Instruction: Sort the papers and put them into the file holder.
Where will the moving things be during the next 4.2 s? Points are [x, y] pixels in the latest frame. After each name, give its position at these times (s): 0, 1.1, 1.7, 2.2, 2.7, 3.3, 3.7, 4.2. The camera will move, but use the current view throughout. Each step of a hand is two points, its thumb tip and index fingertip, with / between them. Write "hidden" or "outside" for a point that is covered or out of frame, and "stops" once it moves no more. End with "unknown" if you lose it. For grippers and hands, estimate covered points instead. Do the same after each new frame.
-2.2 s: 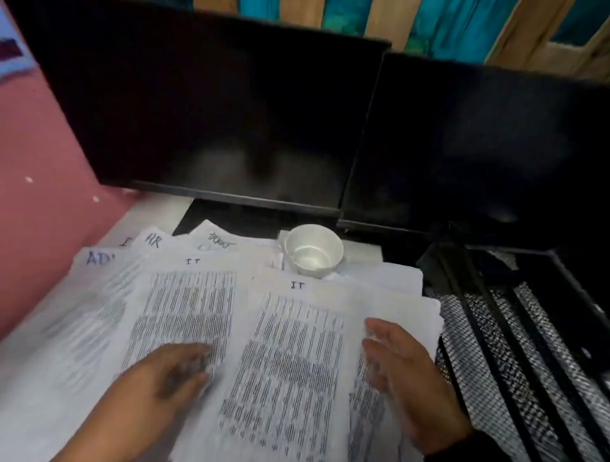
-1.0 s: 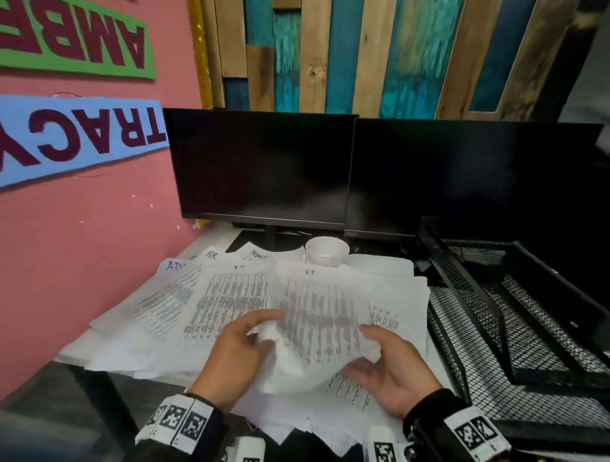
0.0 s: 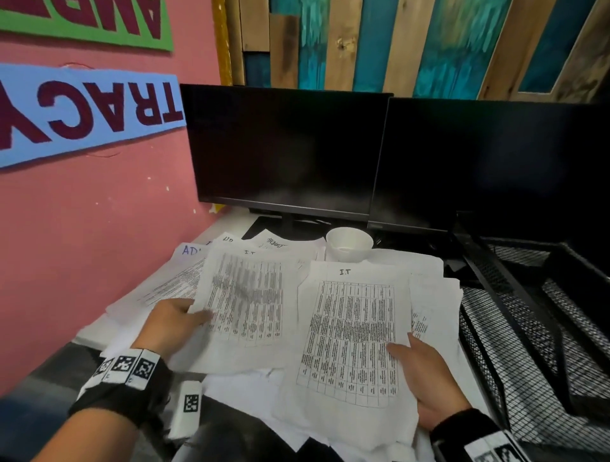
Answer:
paper stack starting with an IT sheet: [351, 348] [349, 357] [332, 354] [344, 357] [350, 363] [335, 358] [335, 357] [356, 374]
printed sheet marked I.T: [246, 303] [335, 342] [326, 345] [335, 348] hidden hidden hidden hidden
printed sheet marked HR: [172, 284] [172, 284] [172, 284] [279, 286] [347, 350] [332, 348] [332, 346] [355, 368]
printed sheet with black heading and number 33: [278, 245] [278, 245] [278, 245] [278, 245] [278, 245] [278, 245] [243, 280] [325, 285]
left hand: [210, 311]/[211, 318] [295, 342]/[298, 333] [221, 334]/[237, 327] [278, 319]/[311, 313] [336, 338]/[351, 334] [235, 343]/[256, 335] [230, 320]/[245, 313] [331, 334]/[347, 332]
right hand: [388, 351]/[378, 333] [388, 353]/[378, 345] [389, 359]/[376, 344] [390, 355]/[383, 354] [386, 356]/[376, 342] [384, 353]/[377, 343] [388, 357]/[377, 347] [393, 328]/[379, 333]

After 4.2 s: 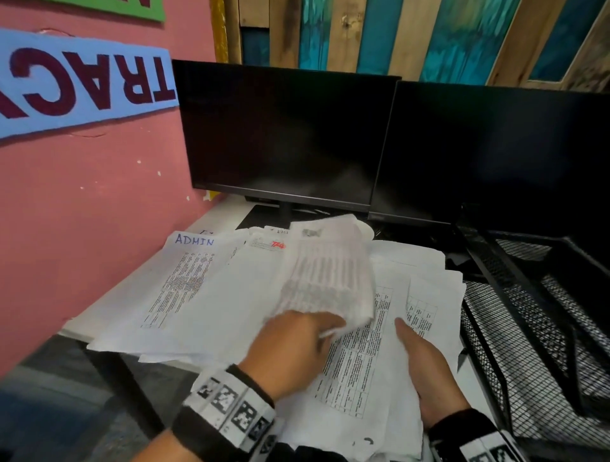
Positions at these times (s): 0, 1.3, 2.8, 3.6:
paper stack starting with an IT sheet: [355, 367] [349, 337] [360, 265] [372, 275]
printed sheet with black heading and number 33: [324, 276] [356, 325] hidden hidden
papers with red TASKS LISTS heading: [234, 295] [253, 290] [364, 267] [378, 278]
left hand: [333, 329]/[349, 327] [201, 283]/[184, 306] [303, 287]/[286, 252] [327, 252]/[329, 220]
right hand: [395, 323]/[380, 328] [383, 349]/[377, 335] [415, 299]/[408, 273] [461, 247]/[494, 213]

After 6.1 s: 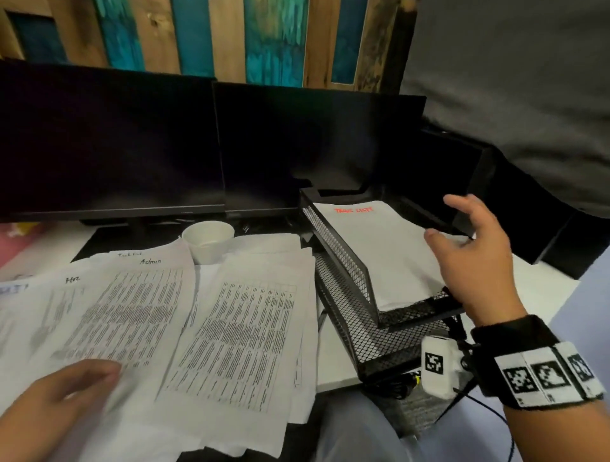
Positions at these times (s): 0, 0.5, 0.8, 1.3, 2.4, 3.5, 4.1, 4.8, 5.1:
paper stack with Admin, HR and Task List sheets: [238, 343] [238, 343] [238, 343] [250, 329] [251, 332] [244, 335] [234, 352] [231, 357] [232, 358]
printed sheet marked Admin: [124, 319] [124, 319] [124, 319] [118, 326] [247, 314] [246, 331] hidden hidden hidden
printed sheet marked Admin: hidden hidden hidden hidden [116, 335] [12, 280] [213, 348] [212, 359] [214, 359]
printed sheet with small HR heading: [52, 314] [52, 314] [52, 314] [52, 314] [52, 314] [52, 314] [52, 314] [66, 345] [14, 314]

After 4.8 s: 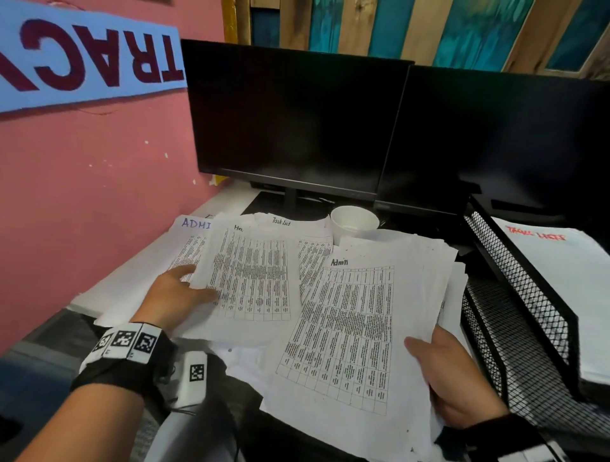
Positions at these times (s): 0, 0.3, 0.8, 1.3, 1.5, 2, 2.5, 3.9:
paper stack with Admin, HR and Task List sheets: [353, 343] [354, 344] [387, 346] [358, 346] [358, 345] [359, 342] [354, 350] [373, 259]
printed sheet with small HR heading: [248, 281] [232, 246] [329, 320] [354, 337] [354, 336] [356, 337] hidden hidden
printed sheet marked Task List: [307, 252] [307, 252] [307, 252] [307, 252] [278, 275] [254, 232] [352, 341] [377, 260]
left hand: [218, 294]/[203, 273] [182, 260]/[187, 267] [292, 316]/[274, 331] [250, 283]/[245, 273] [232, 286]/[211, 258] [191, 249]/[196, 241] [284, 329]/[291, 333] [306, 191]/[308, 175]
right hand: [410, 346]/[396, 329] [411, 347]/[397, 330] [412, 313]/[399, 321] [406, 350]/[395, 330] [405, 351]/[394, 330] [406, 350]/[397, 332] [403, 306]/[399, 311] [429, 253]/[452, 205]

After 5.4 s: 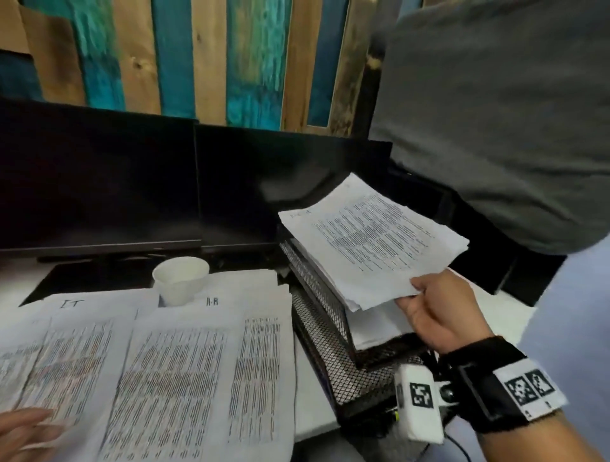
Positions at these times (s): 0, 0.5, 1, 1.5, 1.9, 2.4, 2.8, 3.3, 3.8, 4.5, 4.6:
paper stack with IT and ADMIN sheets: [167, 391] [167, 391] [167, 391] [167, 391] [164, 398] [204, 393] [204, 390] [191, 390] stops
printed sheet marked IT: [67, 371] [67, 371] [67, 371] [67, 371] [67, 371] [73, 367] [71, 353] [185, 364] [190, 366] stops

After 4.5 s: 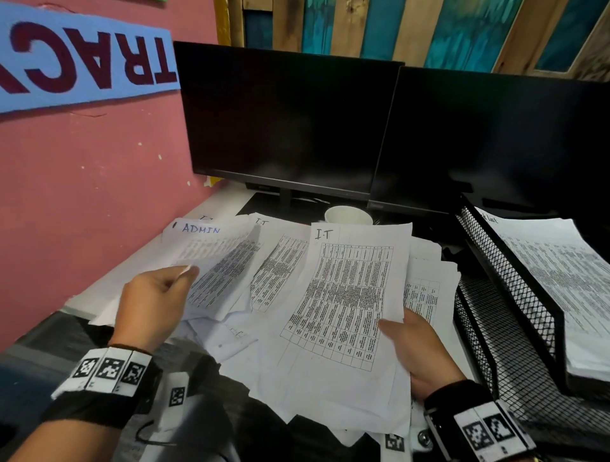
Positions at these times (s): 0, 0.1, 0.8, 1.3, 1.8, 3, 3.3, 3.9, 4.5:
paper stack with IT and ADMIN sheets: [343, 322] [342, 323] [347, 329] [346, 327] [346, 329] [349, 331] [342, 331] [356, 346] [349, 280]
printed sheet marked ADMIN in blue: [205, 267] [211, 263] [350, 319] [351, 319] [351, 321] hidden hidden hidden hidden
printed sheet without heading: hidden hidden [202, 265] [202, 265] [208, 264] [355, 314] [344, 316] [360, 336] hidden
printed sheet marked ADMIN in black: hidden [176, 241] [176, 241] [176, 241] [176, 241] [176, 241] [176, 241] [309, 260] [350, 271]
left hand: [194, 268]/[183, 303] [228, 272]/[236, 286] [255, 313]/[249, 279] [232, 330]/[223, 295] [202, 294]/[188, 321] [319, 332]/[327, 315] [229, 325]/[229, 281] [316, 318]/[328, 310] [304, 286]/[264, 227]
right hand: [382, 328]/[370, 311] [382, 325]/[371, 310] [383, 326]/[374, 308] [383, 326]/[375, 312] [385, 326]/[377, 312] [382, 327]/[373, 310] [381, 327]/[372, 310] [389, 306]/[376, 304] [400, 298]/[389, 279]

